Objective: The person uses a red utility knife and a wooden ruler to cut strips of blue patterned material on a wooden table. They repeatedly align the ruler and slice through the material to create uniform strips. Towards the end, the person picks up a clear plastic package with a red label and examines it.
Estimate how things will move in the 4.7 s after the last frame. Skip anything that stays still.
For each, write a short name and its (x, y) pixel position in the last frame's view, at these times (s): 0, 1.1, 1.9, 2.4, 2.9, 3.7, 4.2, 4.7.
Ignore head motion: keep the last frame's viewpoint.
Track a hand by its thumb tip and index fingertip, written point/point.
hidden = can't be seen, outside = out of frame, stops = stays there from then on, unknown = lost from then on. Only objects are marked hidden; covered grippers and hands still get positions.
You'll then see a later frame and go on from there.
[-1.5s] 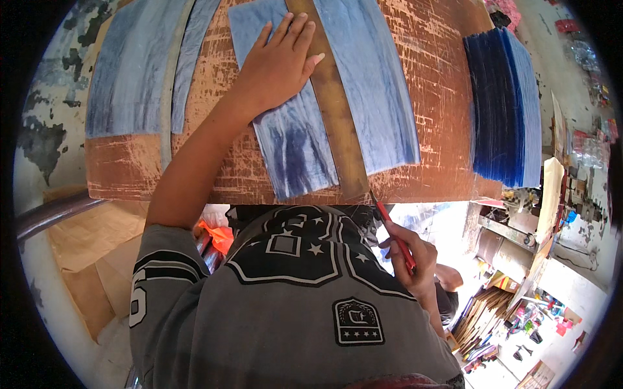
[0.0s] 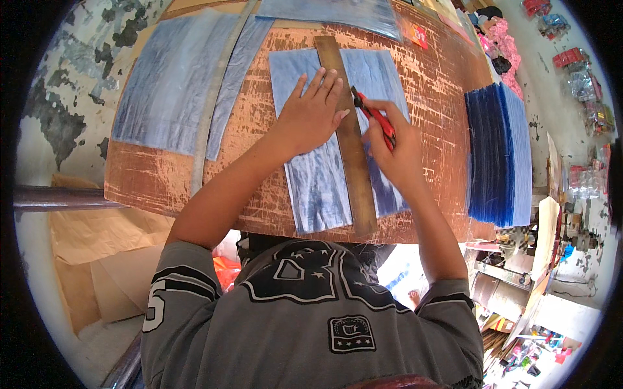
red utility knife: (375, 118) (418, 261) (404, 200) (385, 175) (387, 177) (388, 182) (386, 187) (386, 193)
left hand: (341, 112)/(337, 79) (338, 109)/(334, 77) (344, 119)/(351, 98) stops
right hand: (372, 123)/(368, 105) (419, 268)/(415, 252) (406, 206)/(406, 186) (383, 183)/(384, 162) (385, 184)/(386, 165) (386, 190)/(387, 170) (383, 200)/(384, 175) (384, 205)/(385, 180)

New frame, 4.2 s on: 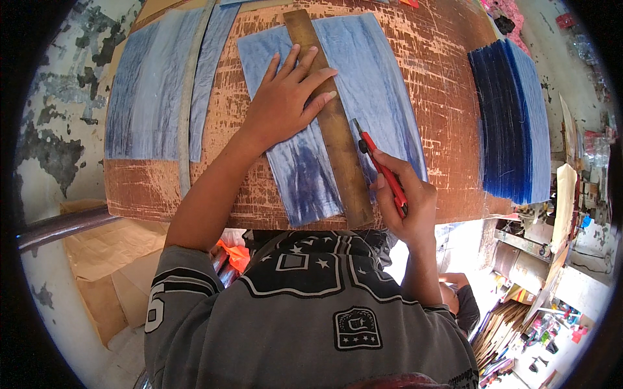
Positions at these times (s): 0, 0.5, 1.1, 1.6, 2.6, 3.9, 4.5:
red utility knife: (383, 167) (384, 174) (387, 181) (396, 186) (408, 164) (387, 148) (408, 221)
right hand: (381, 183)/(380, 154) (383, 187)/(381, 160) (386, 195)/(384, 168) (395, 197)/(392, 173) (391, 185)/(397, 163) (379, 177)/(372, 150) (379, 224)/(389, 223)

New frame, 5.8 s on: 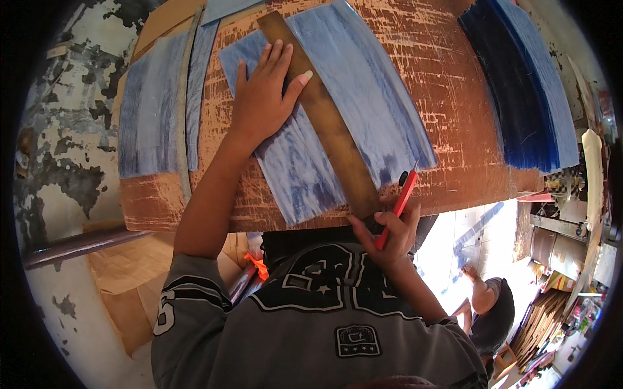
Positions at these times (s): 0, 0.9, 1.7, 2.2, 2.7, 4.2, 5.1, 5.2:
red utility knife: (399, 203) (398, 203) (399, 206) (396, 205) (396, 201) (426, 198) (386, 67) (360, 49)
right hand: (351, 217)/(382, 212) (352, 218)/(379, 210) (350, 220)/(379, 212) (348, 220)/(374, 212) (352, 217)/(375, 209) (371, 229)/(405, 208) (392, 65)/(378, 53) (360, 44)/(351, 41)

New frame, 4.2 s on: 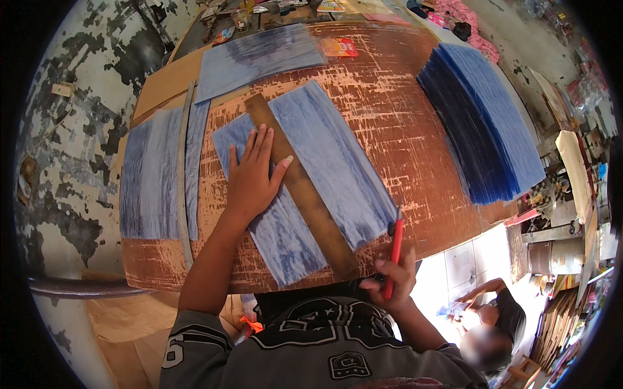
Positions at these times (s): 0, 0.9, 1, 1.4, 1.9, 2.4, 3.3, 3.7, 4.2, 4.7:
red utility knife: (395, 252) (348, 150) (327, 136) (298, 120) (297, 121) (298, 129) (294, 121) (292, 124) (293, 115) (293, 125)
right hand: (351, 284)/(377, 263) (351, 150)/(342, 137) (326, 133)/(320, 128) (293, 116)/(290, 113) (291, 123)/(288, 116) (295, 134)/(291, 119) (282, 121)/(286, 115) (285, 127)/(284, 117) (287, 118)/(286, 112) (287, 125)/(286, 116)

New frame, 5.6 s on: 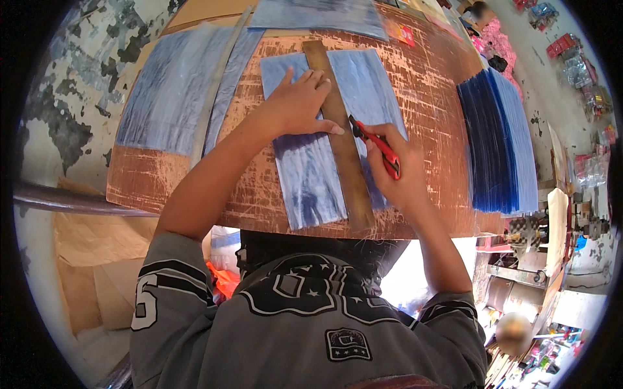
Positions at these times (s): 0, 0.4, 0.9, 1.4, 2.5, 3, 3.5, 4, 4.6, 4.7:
red utility knife: (377, 146) (382, 184) (379, 183) (378, 187) (389, 246) (427, 252) (460, 206) (450, 191) (442, 188) (442, 189)
left hand: (337, 134)/(325, 80) (333, 133)/(321, 79) (331, 137)/(319, 80) (329, 145)/(318, 78) (329, 141)/(321, 76) (333, 143)/(318, 79) (335, 153)/(321, 96) (302, 169)/(276, 131) (294, 168)/(279, 138) (295, 168)/(281, 138)
right hand: (371, 146)/(370, 133) (377, 189)/(378, 165) (363, 185)/(373, 162) (367, 186)/(373, 166) (383, 251)/(387, 230) (420, 258)/(430, 245) (476, 220)/(471, 195) (455, 204)/(458, 184) (444, 202)/(450, 182) (445, 203)/(450, 182)

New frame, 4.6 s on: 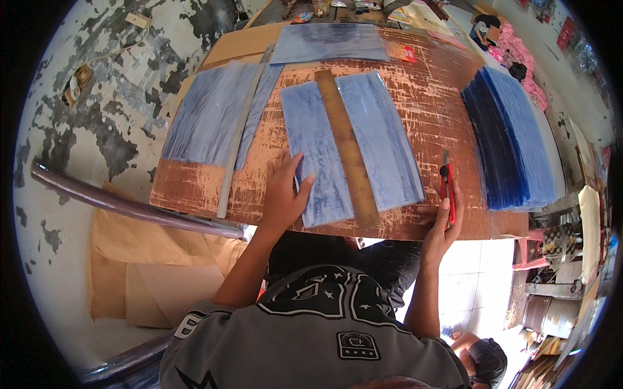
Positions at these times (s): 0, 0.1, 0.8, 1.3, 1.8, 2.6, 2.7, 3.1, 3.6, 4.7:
left hand: (312, 178)/(299, 153) (313, 178)/(300, 153) (321, 197)/(324, 172) (281, 124)/(277, 113) (270, 65)/(262, 65) (270, 65)/(265, 66) (273, 65)/(268, 66) (270, 66)/(268, 65) (263, 64)/(264, 60) (215, 85)/(214, 81)

